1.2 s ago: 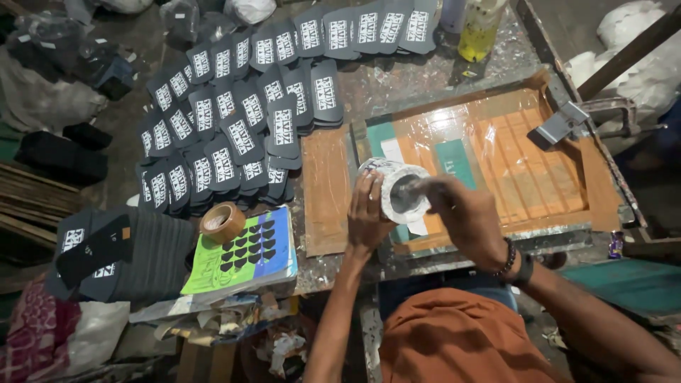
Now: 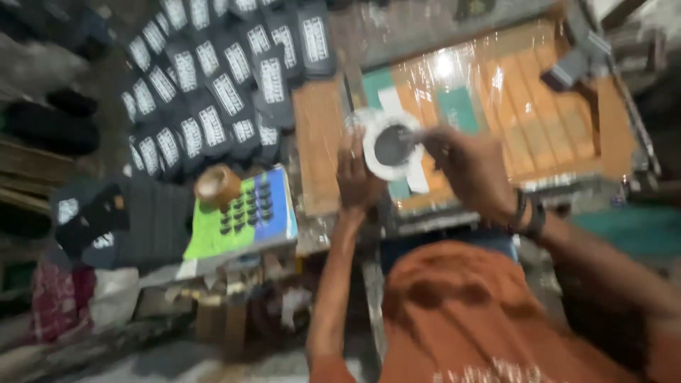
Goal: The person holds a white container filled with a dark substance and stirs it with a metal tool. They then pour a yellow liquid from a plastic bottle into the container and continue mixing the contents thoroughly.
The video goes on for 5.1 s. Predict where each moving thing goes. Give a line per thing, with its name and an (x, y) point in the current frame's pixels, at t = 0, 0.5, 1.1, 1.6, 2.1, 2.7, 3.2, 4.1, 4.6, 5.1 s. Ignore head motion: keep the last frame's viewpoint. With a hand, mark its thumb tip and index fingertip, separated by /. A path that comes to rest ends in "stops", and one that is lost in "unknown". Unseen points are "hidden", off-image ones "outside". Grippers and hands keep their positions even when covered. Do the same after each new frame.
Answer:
white ink container: (388, 143) (395, 156) (391, 157) (394, 164) (394, 164) (394, 159) (395, 158) (414, 156) (427, 132) (428, 105)
metal stirring spatula: (415, 137) (417, 151) (413, 156) (412, 160) (418, 156) (417, 149) (417, 148) (442, 146) (466, 112) (491, 73)
left hand: (392, 163)/(365, 137) (404, 178)/(369, 143) (399, 176)/(366, 145) (403, 181)/(370, 146) (404, 181)/(368, 146) (405, 180)/(369, 148) (404, 178)/(371, 147) (422, 176)/(393, 137) (433, 152)/(407, 112) (434, 126)/(411, 87)
right hand: (429, 144)/(422, 137) (427, 163)/(420, 158) (428, 161)/(422, 153) (431, 157)/(423, 153) (434, 156)/(425, 151) (428, 155)/(421, 150) (434, 152)/(427, 149) (458, 148)/(450, 142) (483, 116)/(474, 105) (538, 52)/(534, 48)

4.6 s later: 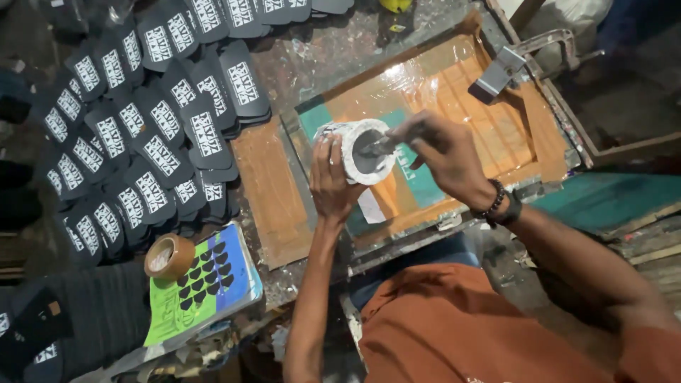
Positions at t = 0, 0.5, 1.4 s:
white ink container: (364, 152) (359, 120) (323, 126)
metal stirring spatula: (396, 136) (414, 84) (423, 81)
left hand: (375, 169)/(337, 137) (370, 139)/(337, 105) (342, 145)/(295, 115)
right hand: (413, 137)/(402, 128) (457, 56)/(452, 50) (460, 54)/(457, 49)

